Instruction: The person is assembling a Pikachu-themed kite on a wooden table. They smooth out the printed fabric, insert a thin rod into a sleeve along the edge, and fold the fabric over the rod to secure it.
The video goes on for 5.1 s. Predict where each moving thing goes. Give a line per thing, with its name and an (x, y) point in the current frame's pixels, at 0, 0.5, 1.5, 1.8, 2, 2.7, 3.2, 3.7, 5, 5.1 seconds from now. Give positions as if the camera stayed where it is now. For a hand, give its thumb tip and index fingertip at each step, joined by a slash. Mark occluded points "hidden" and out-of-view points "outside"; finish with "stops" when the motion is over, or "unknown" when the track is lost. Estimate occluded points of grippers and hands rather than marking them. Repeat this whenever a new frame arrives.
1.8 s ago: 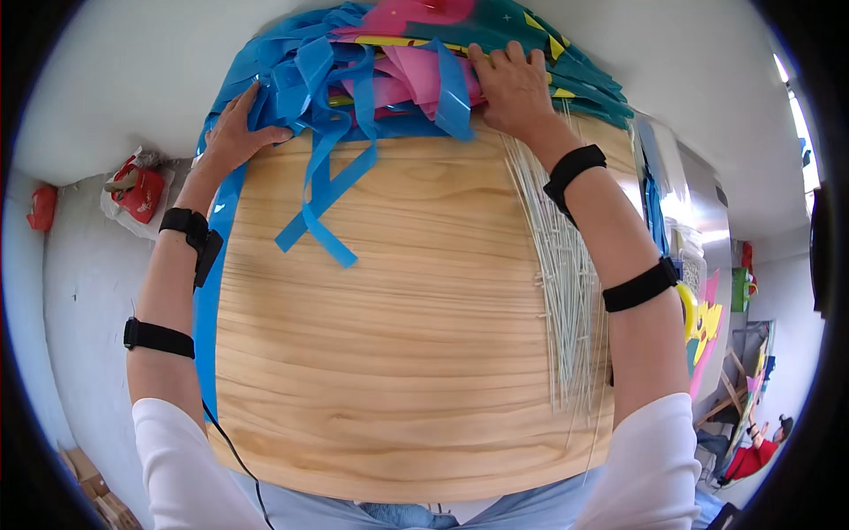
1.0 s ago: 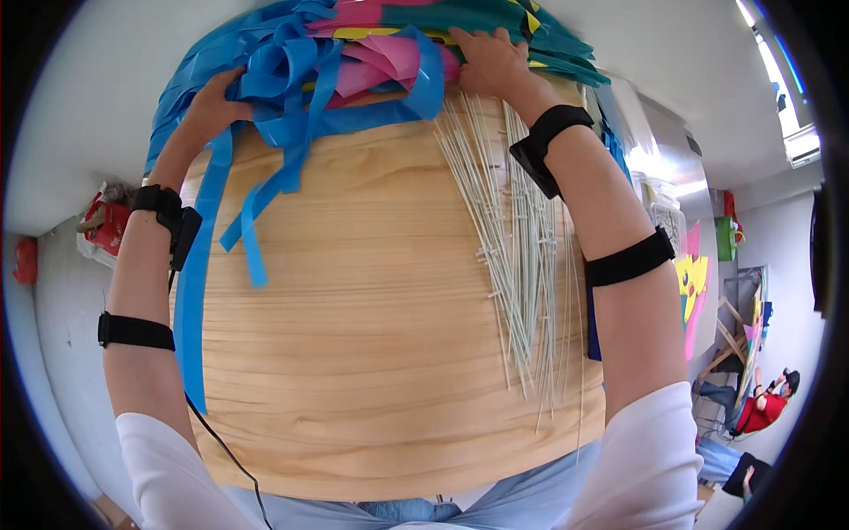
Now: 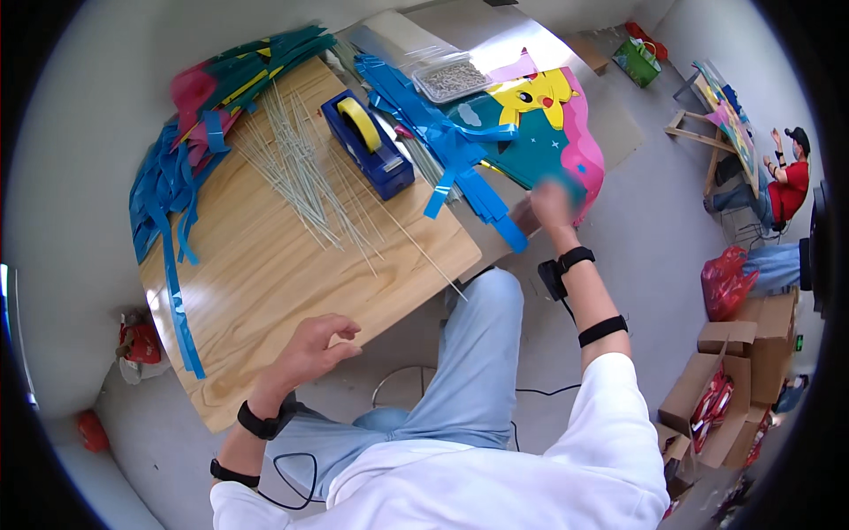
Pikachu kite sheet: (541, 132) (541, 132) (543, 137) (544, 138) (546, 138) (550, 138) (576, 89) (300, 70) (302, 306) (303, 305)
left hand: (356, 350)/(355, 332) (466, 175)/(463, 148) (574, 198)/(560, 183) (567, 183)/(556, 184) (568, 182)/(557, 183) (576, 171)/(569, 173) (569, 73)/(567, 75) (59, 165)/(78, 140) (150, 328)/(142, 330) (171, 320)/(164, 316)
right hand: (530, 194)/(538, 190) (591, 183)/(608, 181) (591, 196)/(588, 194) (590, 191)/(584, 193) (596, 190)/(596, 189) (597, 179)/(594, 189) (522, 169)/(535, 144) (540, 123)/(520, 131) (356, 294)/(357, 289) (357, 302)/(359, 294)

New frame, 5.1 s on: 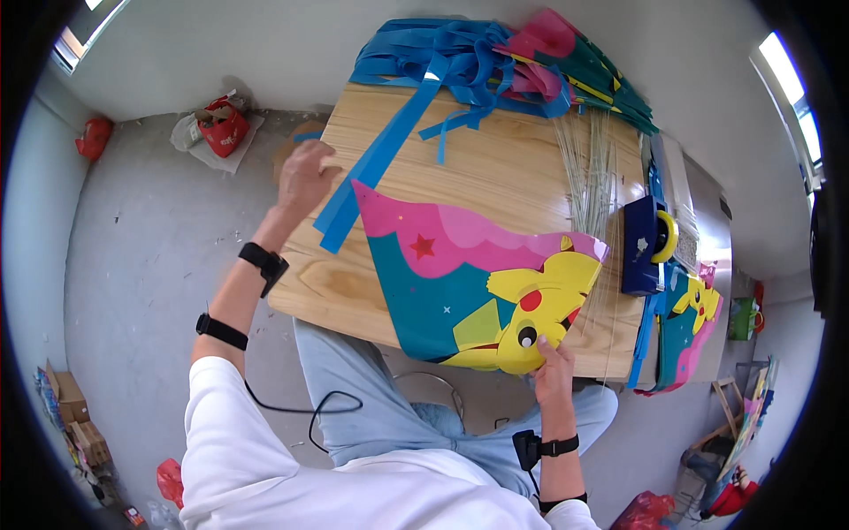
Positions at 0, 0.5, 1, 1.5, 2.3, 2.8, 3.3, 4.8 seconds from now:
Pikachu kite sheet: (478, 289) (472, 304) (453, 279) (463, 276) (455, 321) (477, 269) (445, 284) (431, 297)
left hand: (337, 167)/(331, 154) (387, 129)/(387, 109) (417, 232)/(421, 185) (311, 253)/(317, 245) (418, 281)/(414, 257) (252, 202)/(244, 197) (241, 208)/(226, 204) (331, 280)/(361, 231)
right hand: (541, 338)/(539, 330) (540, 348)/(540, 335) (523, 321)/(522, 309) (596, 302)/(598, 284) (400, 305)/(416, 281) (650, 304)/(654, 302) (629, 323)/(631, 324) (553, 426)/(562, 415)

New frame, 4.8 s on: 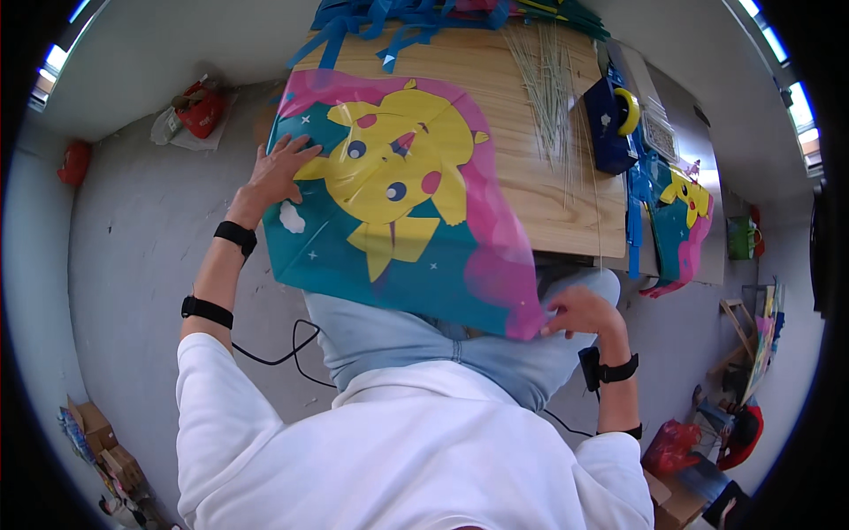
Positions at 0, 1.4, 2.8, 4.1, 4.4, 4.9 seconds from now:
Pikachu kite sheet: (391, 192) (408, 197) (401, 190) (404, 208) (418, 175) (424, 153)
bundle of thin white rods: (548, 99) (547, 69) (545, 52) (560, 95) stops
left hand: (299, 202)/(321, 150) (375, 253)/(398, 184) (379, 246)/(404, 183) (397, 211)/(410, 157) (410, 140)/(413, 98) (306, 224)/(305, 194)
right hand: (549, 323)/(558, 312) (534, 102)/(538, 88) (504, 78)/(523, 66) (483, 231)/(509, 198) (498, 221)/(527, 195) (515, 181)/(538, 157)

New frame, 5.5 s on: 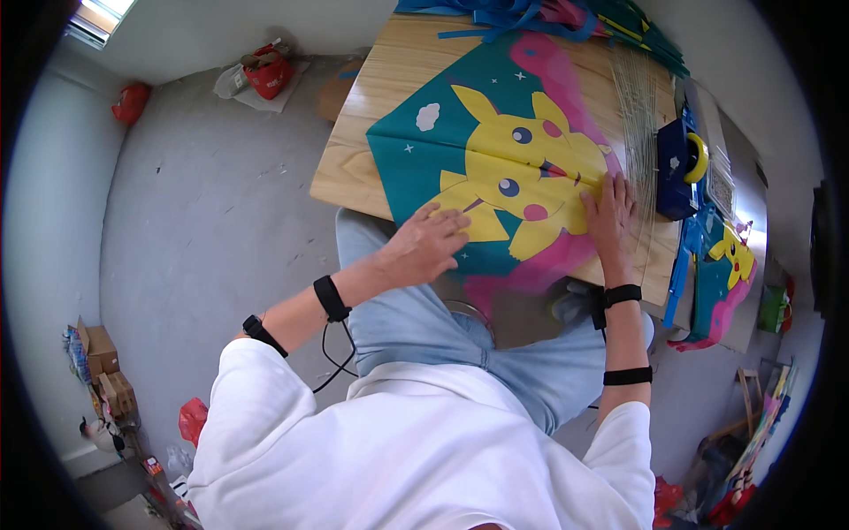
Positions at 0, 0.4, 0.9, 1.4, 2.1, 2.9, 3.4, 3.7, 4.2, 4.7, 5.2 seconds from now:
Pikachu kite sheet: (501, 156) (495, 168) (494, 166) (491, 166) (491, 188) (497, 195) stops
left hand: (451, 269)/(468, 240) (433, 224)/(427, 176) (455, 202)/(462, 168) (418, 186)/(420, 155) (426, 226)/(435, 197) (446, 236)/(459, 207) (438, 232)/(450, 202) (438, 238)/(449, 204) (435, 241)/(449, 204) (435, 243)/(450, 204) (452, 250)/(465, 208)
right hand: (587, 195)/(610, 174) (562, 210)/(588, 185) (462, 209)/(478, 169) unknown

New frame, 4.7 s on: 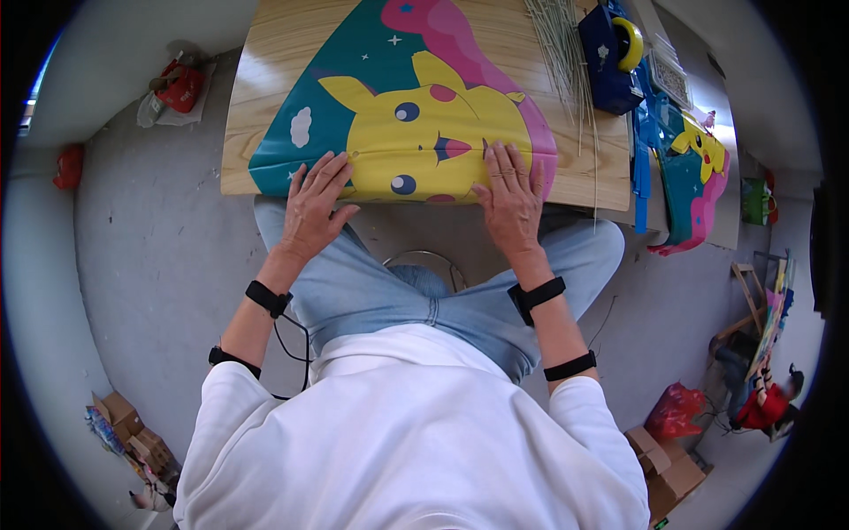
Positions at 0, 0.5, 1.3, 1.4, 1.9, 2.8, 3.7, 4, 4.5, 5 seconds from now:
Pikachu kite sheet: (401, 139) (394, 145) (395, 141) (397, 141) (395, 140) (388, 143) (385, 147) (382, 146) (396, 143) (386, 142)
left hand: (351, 209)/(352, 166) (367, 212)/(366, 165) (434, 240)/(451, 188) (433, 238)/(449, 187) (464, 219)/(463, 160) (353, 196)/(335, 146) (325, 205)/(302, 157) (347, 210)/(330, 155) (344, 212)/(333, 157) (352, 210)/(333, 156)
right hand: (478, 186)/(494, 151) (492, 190)/(511, 159) (452, 198)/(472, 156) (466, 199)/(489, 158) (468, 202)/(491, 157) (476, 202)/(496, 157) (472, 204)/(497, 157) (364, 219)/(379, 159) (437, 208)/(465, 158) (418, 195)/(441, 145)

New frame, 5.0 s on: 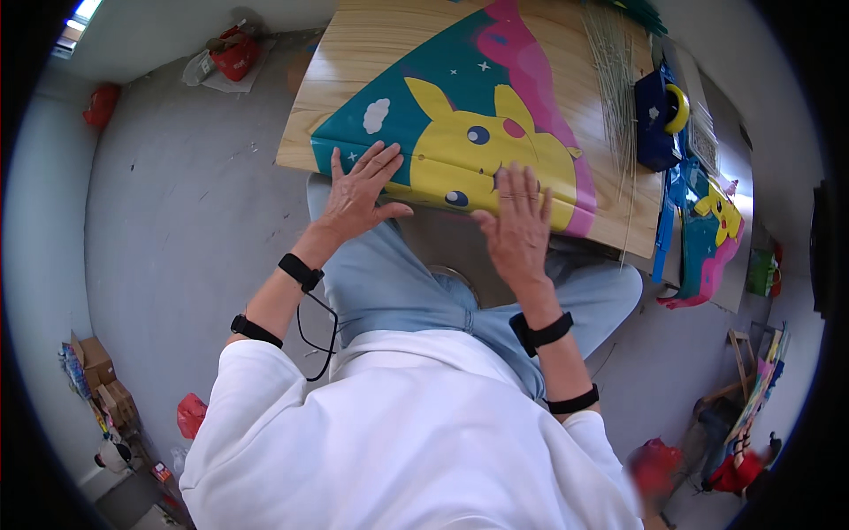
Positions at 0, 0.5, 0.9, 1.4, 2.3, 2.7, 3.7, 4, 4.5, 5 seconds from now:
thin white rod: hidden hidden hidden hidden hidden hidden (604, 160) (631, 155) (450, 167) (450, 166)
bundle of thin white rods: (614, 86) (614, 86) (614, 86) (614, 86) (614, 86) (615, 66) (605, 71) stops
left hand: (409, 212)/(402, 157) (383, 199)/(379, 152) (338, 178)/(329, 144) (336, 154)/(323, 134) (355, 177)/(346, 159) (360, 183)/(351, 163) (367, 194)/(356, 175) (372, 192)/(367, 169) (402, 187)/(404, 175) (422, 159)/(423, 155)
right hand: (477, 212)/(507, 170) (444, 212)/(461, 166) (438, 209)/(461, 167) (630, 214)/(637, 214) (608, 178)/(616, 176) (596, 123)/(615, 110) (611, 174)/(609, 177) (626, 191)/(624, 189) (510, 184)/(507, 179) (495, 181)/(494, 176)

